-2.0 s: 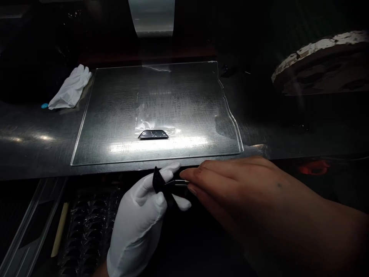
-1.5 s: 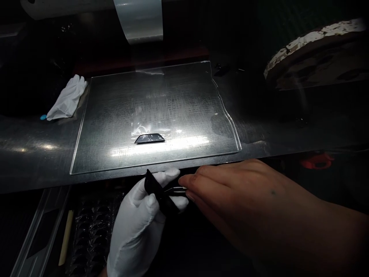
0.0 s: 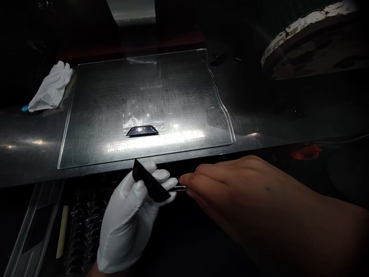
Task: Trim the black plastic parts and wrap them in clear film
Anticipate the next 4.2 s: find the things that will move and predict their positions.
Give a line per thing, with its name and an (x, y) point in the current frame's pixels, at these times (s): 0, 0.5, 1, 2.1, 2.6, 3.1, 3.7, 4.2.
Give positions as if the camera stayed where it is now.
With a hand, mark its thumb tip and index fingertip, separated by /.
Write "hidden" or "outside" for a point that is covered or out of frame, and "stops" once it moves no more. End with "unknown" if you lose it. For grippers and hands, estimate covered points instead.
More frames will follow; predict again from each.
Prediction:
black plastic part: (150, 182) (150, 181) (150, 202) (184, 188) (171, 178) (178, 179) (189, 181) (204, 199)
slim metal utility knife: (182, 189) (182, 189) (184, 200) (252, 118) stops
red air blow gun: (306, 153) (306, 153) (306, 153) (306, 153) (316, 198) (220, 187) outside outside
left hand: (146, 172)/(150, 165) (147, 171)/(152, 164) (159, 199)/(150, 182) (185, 184)/(182, 173) (168, 173)/(169, 172) (163, 170)/(164, 170) (198, 183)/(193, 178) (191, 199)/(197, 183)
right hand: (207, 198)/(194, 204) (215, 203)/(201, 207) (194, 200)/(192, 210) (274, 164)/(267, 161) (284, 191)/(269, 181) (217, 192)/(221, 191) (288, 202)/(284, 199) unknown

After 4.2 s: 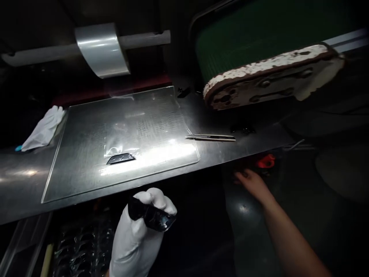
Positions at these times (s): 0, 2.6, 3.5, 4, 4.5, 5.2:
black plastic part: (151, 215) (163, 211) (154, 210) (144, 236) (142, 237) (131, 224)
slim metal utility knife: (212, 138) (212, 138) (212, 138) (212, 138) (212, 138) (203, 153)
red air blow gun: (266, 162) hidden (210, 209) (275, 178) hidden hidden
left hand: (139, 216)/(148, 203) (160, 203)/(166, 201) (153, 203)/(158, 203) (136, 237)/(162, 231) (137, 236)/(158, 230) (129, 215)/(150, 223)

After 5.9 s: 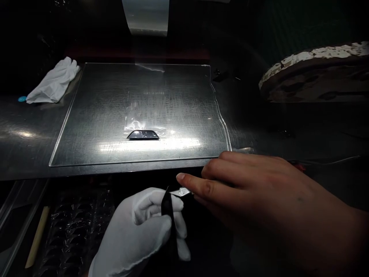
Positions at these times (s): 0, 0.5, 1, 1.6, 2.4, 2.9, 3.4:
black plastic part: (169, 218) (173, 228) (173, 228) (172, 225) (174, 222) (173, 221) (165, 217)
slim metal utility knife: (187, 192) (197, 174) (191, 199) (189, 191) (190, 192) (189, 190) (258, 128)
left hand: (184, 214)/(185, 228) (191, 222)/(190, 232) (178, 218)/(191, 214) (182, 208)/(185, 216) (187, 210)/(186, 216) (183, 204)/(186, 217) (168, 217)/(183, 214)
right hand: (209, 196)/(179, 179) (210, 179)/(193, 163) (212, 197)/(186, 185) (212, 197)/(187, 181) (208, 197)/(188, 180) (205, 192)/(188, 179) (249, 127)/(244, 121)

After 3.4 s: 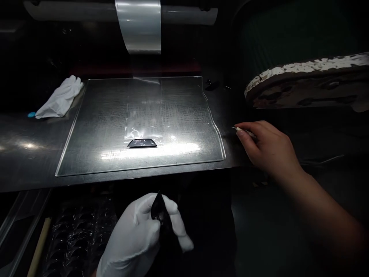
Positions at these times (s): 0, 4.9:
black plastic part: (161, 216) (145, 128)
left hand: (163, 216)/(178, 214) (130, 134)/(132, 133)

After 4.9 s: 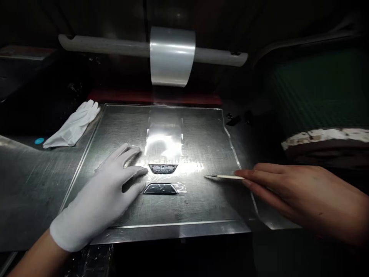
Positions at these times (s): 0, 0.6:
black plastic part: (160, 189) (169, 189)
left hand: (149, 181)/(149, 176) (158, 189)/(164, 189)

